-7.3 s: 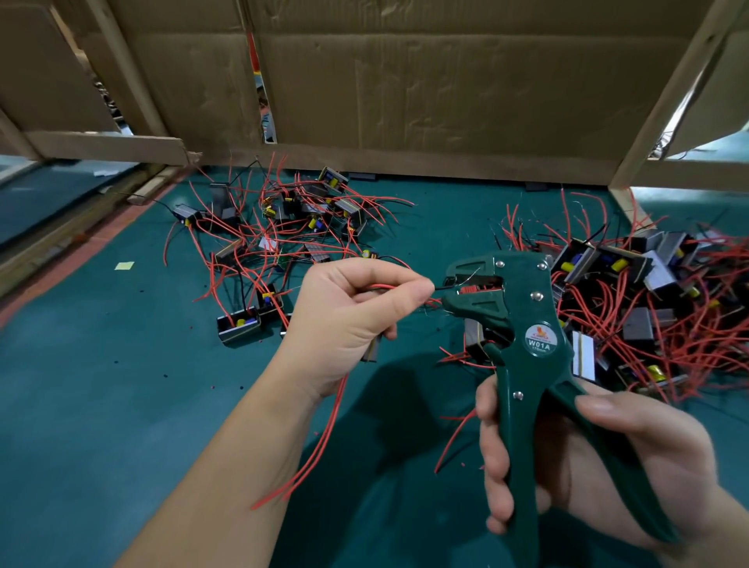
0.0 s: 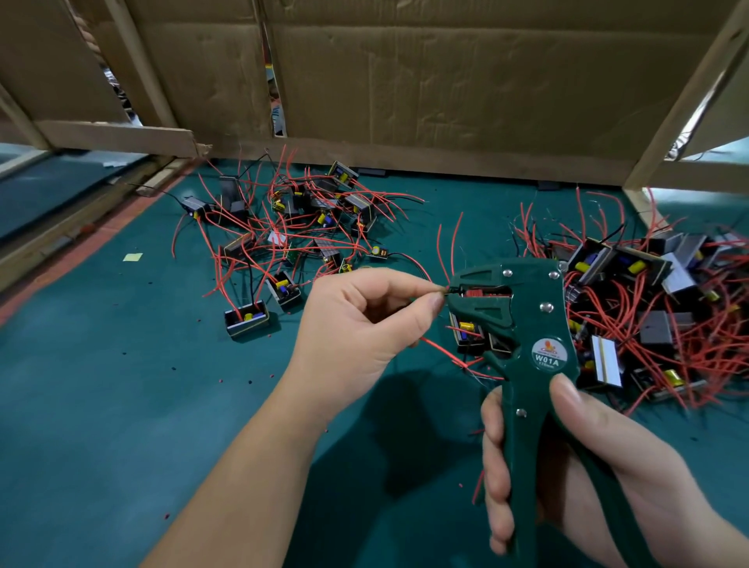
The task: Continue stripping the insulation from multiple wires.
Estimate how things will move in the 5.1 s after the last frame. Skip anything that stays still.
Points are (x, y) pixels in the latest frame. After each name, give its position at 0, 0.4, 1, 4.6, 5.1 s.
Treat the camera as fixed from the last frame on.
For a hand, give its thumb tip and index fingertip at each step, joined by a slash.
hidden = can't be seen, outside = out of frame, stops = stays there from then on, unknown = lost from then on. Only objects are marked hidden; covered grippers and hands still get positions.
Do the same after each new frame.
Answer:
black module with red wires: (380, 316) (383, 368) hidden hidden hidden
left hand: (436, 302)/(445, 305) (433, 304)/(431, 347) unknown

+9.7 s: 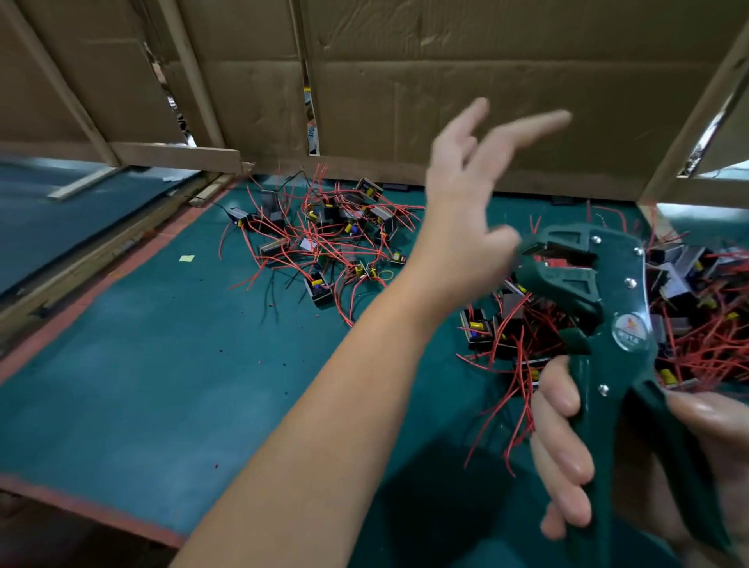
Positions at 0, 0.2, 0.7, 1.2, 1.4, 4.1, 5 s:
black module with red wires: (318, 288) (323, 289) (341, 291) (370, 296) (388, 298) hidden hidden

